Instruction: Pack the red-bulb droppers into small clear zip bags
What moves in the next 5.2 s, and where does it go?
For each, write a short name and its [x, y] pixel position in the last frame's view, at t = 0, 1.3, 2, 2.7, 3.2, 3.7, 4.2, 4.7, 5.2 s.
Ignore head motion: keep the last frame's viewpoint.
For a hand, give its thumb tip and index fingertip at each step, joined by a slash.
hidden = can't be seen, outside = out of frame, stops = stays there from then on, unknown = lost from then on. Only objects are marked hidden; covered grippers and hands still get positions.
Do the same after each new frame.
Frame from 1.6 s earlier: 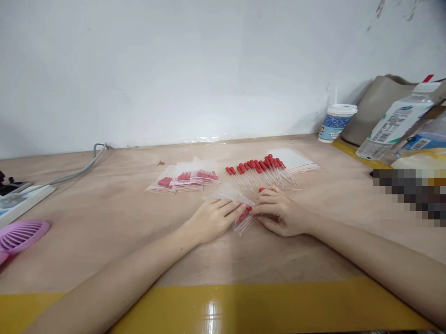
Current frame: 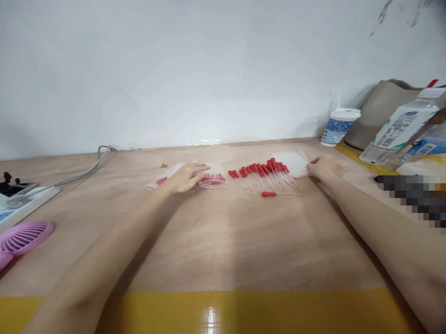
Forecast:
small clear zip bag: [293, 163] [268, 174] [247, 215] [241, 212] [240, 212] [240, 212] [240, 211] [239, 212] [246, 211]
red-bulb dropper: [278, 194] [278, 194] [277, 193] [279, 188] [275, 193] [276, 191] [260, 200] [252, 210] [255, 210]
left hand: [205, 174]/[210, 169] [202, 187]/[201, 168] [239, 235]/[253, 218] [241, 229]/[250, 211] [241, 230]/[249, 211] [241, 230]/[249, 211] [242, 229]/[249, 204] [243, 229]/[250, 204] [236, 227]/[244, 211]
right hand: [311, 166]/[311, 166] [274, 144]/[280, 140] [265, 190]/[268, 189] [287, 164]/[288, 163] [285, 173]/[285, 174] [283, 174]/[284, 175] [270, 194]/[271, 190] [263, 209]/[263, 206] [265, 209]/[269, 204]

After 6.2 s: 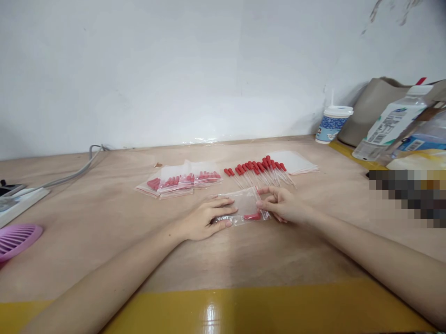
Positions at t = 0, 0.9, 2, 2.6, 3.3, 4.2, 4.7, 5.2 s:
red-bulb dropper: hidden [252, 168] [256, 211] [242, 213] stops
red-bulb dropper: hidden hidden hidden [233, 180] [234, 177] [273, 182] [254, 202] [246, 205]
right hand: [256, 202]/[258, 196] [248, 161]/[245, 162] [265, 211]/[264, 209] [262, 210]/[257, 214] [231, 177]/[234, 175] [273, 180]/[279, 175] [264, 201]/[259, 199] [262, 203]/[258, 201]

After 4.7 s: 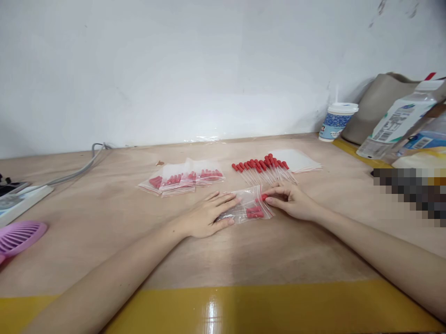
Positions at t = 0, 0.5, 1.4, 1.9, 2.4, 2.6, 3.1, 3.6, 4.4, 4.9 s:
red-bulb dropper: [256, 200] [248, 203] [241, 208] stops
red-bulb dropper: [242, 175] [242, 175] [242, 175] [241, 171] [268, 162] [285, 175] [277, 183] [256, 200] [242, 205] [242, 205]
right hand: [266, 199]/[261, 198] [264, 201]/[260, 200] [248, 174]/[249, 176] [242, 166]/[242, 166] [265, 162]/[270, 148] [279, 172]/[293, 155] [273, 180]/[282, 174] [266, 200]/[261, 196] [261, 193]/[259, 197] [238, 169]/[243, 167]

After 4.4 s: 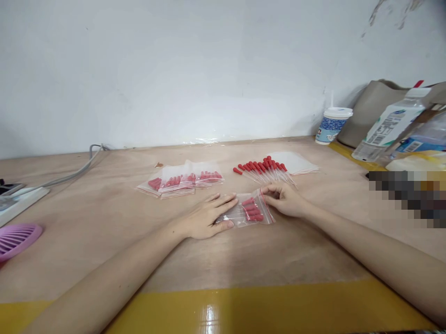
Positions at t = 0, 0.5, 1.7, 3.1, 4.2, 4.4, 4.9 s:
red-bulb dropper: [245, 176] [245, 174] [274, 182] [254, 199] [246, 203] stops
right hand: [261, 195]/[259, 198] [237, 171]/[242, 169] [273, 178]/[281, 174] [260, 197]/[259, 195] [264, 196]/[258, 201] [261, 198]/[259, 189] [259, 197]/[259, 197]

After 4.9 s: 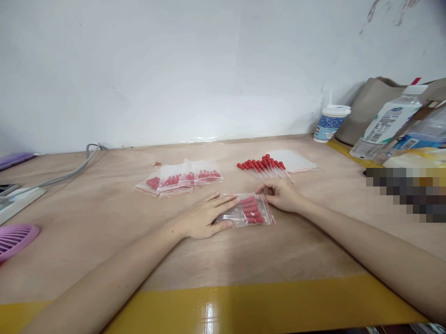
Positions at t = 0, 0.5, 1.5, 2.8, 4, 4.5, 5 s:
small clear zip bag: [246, 210] [247, 210] [212, 170] stops
small clear zip bag: [293, 161] [293, 161] [293, 161] [254, 154] [235, 210] stops
red-bulb dropper: hidden hidden hidden hidden [250, 163] [270, 183] [249, 203]
left hand: [232, 225]/[242, 200] [232, 225]/[242, 198] [196, 182]/[205, 176] [198, 183]/[197, 170] [230, 226]/[237, 211] [230, 224]/[237, 211] [231, 224]/[237, 198]
right hand: [258, 196]/[257, 195] [253, 193]/[260, 199] [226, 171]/[227, 172] [268, 155]/[267, 156] [249, 162]/[249, 166] [265, 179]/[275, 167] [260, 202]/[258, 198]

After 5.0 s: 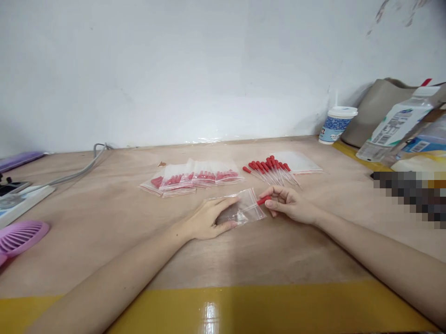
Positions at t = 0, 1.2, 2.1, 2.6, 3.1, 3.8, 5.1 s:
red-bulb dropper: [254, 204] [246, 219] stops
red-bulb dropper: [254, 174] [254, 174] [253, 174] [282, 180] [285, 182] [262, 208] [245, 212]
left hand: [236, 225]/[242, 199] [234, 229]/[245, 211] [235, 226]/[245, 212] [235, 224]/[245, 212] [235, 224]/[245, 207] stops
right hand: [266, 204]/[264, 199] [258, 209]/[264, 212] [251, 173]/[250, 170] [280, 171]/[287, 158] [285, 179]/[296, 170] [271, 208]/[271, 206] [256, 170]/[255, 166]

